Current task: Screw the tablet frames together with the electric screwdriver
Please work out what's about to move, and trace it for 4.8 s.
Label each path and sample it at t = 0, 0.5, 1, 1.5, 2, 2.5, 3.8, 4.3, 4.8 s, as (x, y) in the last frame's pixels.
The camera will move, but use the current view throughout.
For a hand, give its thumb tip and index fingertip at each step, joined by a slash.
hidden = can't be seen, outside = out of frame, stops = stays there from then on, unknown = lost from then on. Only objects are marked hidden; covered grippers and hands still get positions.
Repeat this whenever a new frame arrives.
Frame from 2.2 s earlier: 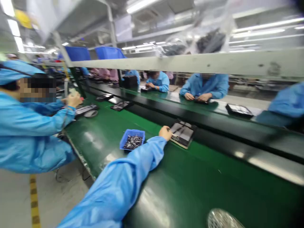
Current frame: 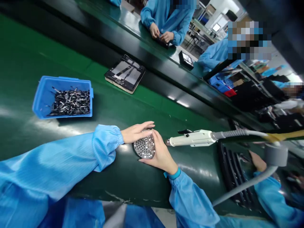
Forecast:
left hand: (151, 134)/(155, 123) (147, 121)/(152, 122) (148, 122)/(153, 124) (147, 122)/(153, 125) (148, 122)/(154, 125) (149, 122)/(153, 125) (149, 123)/(154, 127) (150, 126)/(154, 130) (149, 130)/(153, 130)
right hand: (141, 160)/(152, 129) (134, 171)/(142, 138) (130, 179)/(134, 143) (130, 177)/(134, 143) (132, 171)/(135, 140) (136, 165)/(139, 137) (130, 171)/(135, 140) (133, 167)/(138, 139) (138, 166)/(144, 141)

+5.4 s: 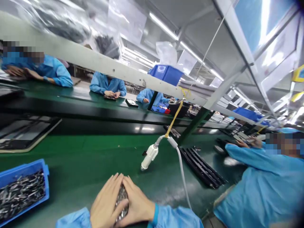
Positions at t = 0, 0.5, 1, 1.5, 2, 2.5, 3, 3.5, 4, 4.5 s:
round perforated metal screw tray: (121, 203) (120, 196) (122, 200) (122, 211) (124, 205) (125, 191) stops
left hand: (127, 202)/(123, 178) (124, 203)/(123, 180) (129, 202)/(127, 179) (126, 207)/(126, 179) (128, 201)/(127, 175) (125, 184)/(129, 165) (127, 186)/(130, 167) (128, 187)/(131, 168) (129, 186)/(131, 169) (131, 185)/(131, 170)
right hand: outside/(117, 178) outside/(117, 180) outside/(123, 178) outside/(124, 179) (120, 227)/(125, 176) (123, 221)/(130, 174) outside/(127, 193) outside/(131, 196) outside/(127, 195) outside/(126, 202)

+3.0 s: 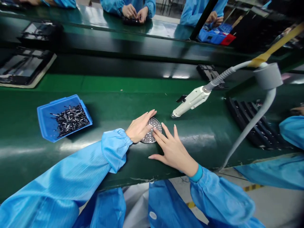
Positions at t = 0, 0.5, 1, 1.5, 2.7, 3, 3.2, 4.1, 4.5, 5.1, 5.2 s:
left hand: (152, 127)/(156, 110) (153, 128)/(157, 112) (154, 127)/(156, 113) (156, 127)/(156, 113) (158, 128)/(157, 113) (157, 128)/(157, 114) (157, 128)/(157, 114) (152, 126)/(156, 113) (147, 121)/(152, 111) (146, 119)/(151, 111) (145, 119)/(151, 111)
right hand: (148, 154)/(152, 131) (152, 155)/(155, 134) (149, 153)/(152, 132) (148, 155)/(151, 136) (151, 155)/(153, 139) (151, 155)/(154, 142) (150, 153)/(154, 141) (155, 147)/(159, 137) (150, 149)/(155, 127) (135, 156)/(144, 127) (134, 155)/(142, 126)

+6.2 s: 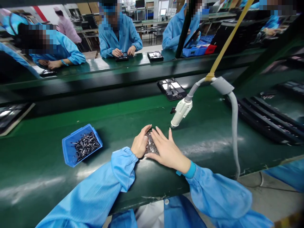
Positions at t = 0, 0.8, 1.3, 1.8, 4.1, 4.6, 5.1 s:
round perforated metal screw tray: (152, 143) (177, 148) (188, 138) (187, 140) (188, 137) stops
white electric screwdriver: (181, 112) (181, 112) (181, 112) (181, 112) (218, 121) (215, 123) (190, 140)
black tablet frame with silver plate: (172, 89) (172, 89) (166, 86) (157, 87) (146, 148) stops
left hand: (146, 136)/(150, 126) (152, 111)/(150, 111) (166, 94)/(160, 96) (147, 87)/(145, 88) unknown
right hand: (145, 155)/(149, 133) (171, 153)/(183, 134) (179, 141)/(194, 129) (177, 146)/(192, 127) (197, 121)/(196, 126) (194, 123)/(195, 127) (177, 143)/(171, 139)

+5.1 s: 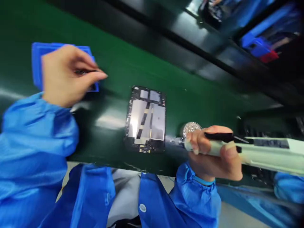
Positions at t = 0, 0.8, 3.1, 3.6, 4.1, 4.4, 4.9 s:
white electric screwdriver: (247, 153) (183, 159) (253, 150) (246, 147) (237, 131) (265, 132) (206, 65)
small thin black strip part: (88, 71) hidden hidden (124, 96) (132, 86) (135, 85) (136, 89)
left hand: (103, 65)/(92, 63) (123, 94)/(124, 93) unknown
right hand: (228, 147)/(212, 134) (156, 156)/(151, 148) (223, 135)/(220, 134) (220, 132)/(217, 131) (220, 122)/(215, 120) (244, 121)/(235, 113) (169, 64)/(169, 65)

